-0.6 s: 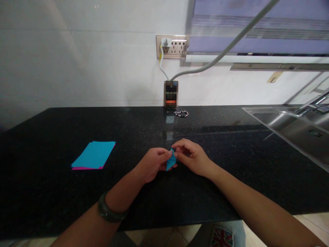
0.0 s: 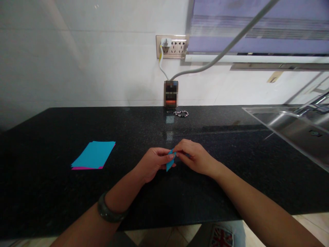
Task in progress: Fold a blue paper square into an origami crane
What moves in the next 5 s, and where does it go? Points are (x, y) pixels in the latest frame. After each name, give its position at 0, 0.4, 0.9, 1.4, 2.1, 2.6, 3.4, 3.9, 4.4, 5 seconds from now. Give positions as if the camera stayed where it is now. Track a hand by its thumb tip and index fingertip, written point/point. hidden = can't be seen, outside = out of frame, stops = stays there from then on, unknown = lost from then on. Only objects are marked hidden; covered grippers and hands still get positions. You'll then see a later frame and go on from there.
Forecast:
blue origami crane: (171, 160) (170, 158) (171, 156) (170, 154) (169, 152) (172, 156) (174, 153) (173, 153) (176, 159) (175, 153)
left hand: (176, 156)/(177, 155) (177, 156)/(177, 154) (175, 152)/(177, 153) (175, 151)/(176, 156) (172, 149)/(172, 153) (178, 154)/(174, 153) (176, 154)/(172, 145) (174, 155)/(172, 160) (177, 158)/(175, 166) (173, 154)/(173, 160)
right hand: (179, 155)/(175, 154) (179, 154)/(176, 154) (179, 155)/(176, 156) (180, 157)/(176, 158) (180, 153)/(177, 155) (176, 153)/(177, 153) (179, 144)/(177, 144) (177, 151)/(176, 152) (176, 158)/(179, 164) (178, 150)/(179, 158)

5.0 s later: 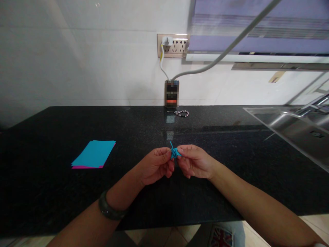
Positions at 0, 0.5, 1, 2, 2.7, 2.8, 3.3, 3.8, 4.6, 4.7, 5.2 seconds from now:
blue origami crane: (175, 153) (175, 151) (175, 150) (175, 146) (175, 139) (175, 139) (169, 140) (175, 157) (189, 128) (193, 124) (201, 122)
left hand: (173, 153)/(173, 159) (173, 152)/(176, 157) (172, 151)/(176, 156) (170, 147)/(174, 152) (164, 143)/(164, 147) (164, 143)/(164, 147) (161, 142)/(158, 149) (166, 148)/(160, 155) (157, 139)/(154, 147) stops
right hand: (178, 150)/(179, 158) (179, 148)/(181, 156) (179, 148)/(181, 155) (181, 145)/(181, 151) (186, 138)/(186, 145) (186, 137)/(187, 145) (190, 133)/(194, 143) (181, 148)/(180, 145) (196, 127)/(197, 129) (200, 123)/(201, 125) (205, 121)/(206, 122)

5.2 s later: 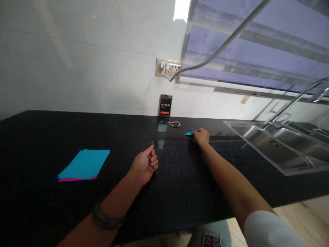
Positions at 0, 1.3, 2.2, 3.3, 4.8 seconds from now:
blue paper square: (85, 164) (85, 164) (94, 159) (93, 161) (165, 149)
left hand: (154, 147)/(153, 154) (105, 159)/(92, 159) (107, 162)/(96, 161) (93, 163)/(87, 166) (157, 143)/(168, 148)
right hand: (195, 132)/(196, 133) (168, 154)/(171, 158) (168, 155)/(171, 158) (168, 155)/(171, 159) (173, 154)/(168, 149)

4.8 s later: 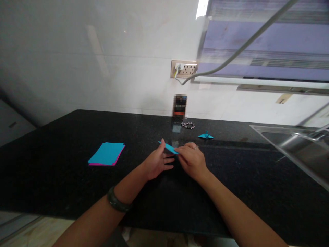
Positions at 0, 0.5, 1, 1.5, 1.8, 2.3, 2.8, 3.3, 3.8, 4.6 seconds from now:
blue paper square: (169, 148) (165, 156) (168, 157) (169, 161) (170, 160) (170, 157) (169, 155) (169, 150) (171, 153) (171, 154)
left hand: (164, 142)/(176, 148) (165, 149)/(171, 148) (164, 149)/(170, 147) (164, 151)/(172, 150) (163, 147)/(170, 145) (162, 146)/(170, 146) (163, 147)/(168, 146) (164, 149)/(170, 146) (169, 155)/(168, 150) (169, 153)/(167, 152)
right hand: (180, 154)/(175, 148) (175, 164)/(168, 155) (182, 160)/(171, 152) (185, 160)/(172, 158) (185, 160)/(171, 156) (181, 150)/(182, 154) (185, 154)/(182, 143) (179, 156)/(177, 154) (179, 156)/(179, 157) (179, 152)/(181, 156)

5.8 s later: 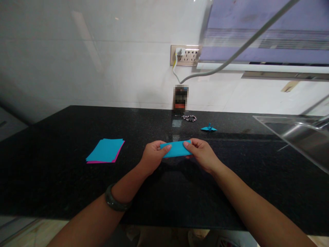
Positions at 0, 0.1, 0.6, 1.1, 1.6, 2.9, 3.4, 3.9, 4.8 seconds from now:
blue paper square: (176, 149) (176, 149) (176, 149) (176, 149) (176, 149) (175, 156) (177, 152) (174, 150) (178, 147)
right hand: (185, 143)/(186, 149) (185, 143)/(186, 149) (185, 144)/(186, 149) (185, 144)/(187, 149) (185, 143)/(186, 149) (181, 149)/(181, 152) (176, 153)/(177, 150) (178, 151)/(181, 155) (185, 143)/(183, 146)

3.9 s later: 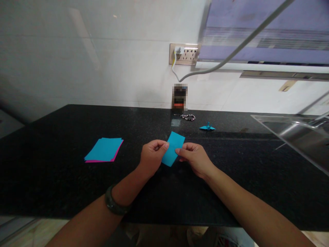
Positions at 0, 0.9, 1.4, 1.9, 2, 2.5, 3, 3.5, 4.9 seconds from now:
blue paper square: (173, 149) (176, 147) (175, 146) (175, 151) (176, 152) (177, 155) (175, 153) (174, 154) (174, 148)
left hand: (169, 146)/(169, 147) (172, 148)/(172, 149) (171, 146)/(171, 147) (175, 153)/(175, 142) (176, 154)/(177, 150) (174, 154)/(176, 155) (175, 154)/(175, 146) (171, 150)/(171, 153) (169, 145)/(171, 146)
right hand: (177, 151)/(179, 154) (183, 143)/(182, 145) (183, 143)/(182, 146) (184, 150)/(180, 149) (183, 152)/(178, 151) (182, 154)/(177, 153) (184, 152)/(180, 152) (181, 153)/(178, 153) (181, 145)/(179, 147)

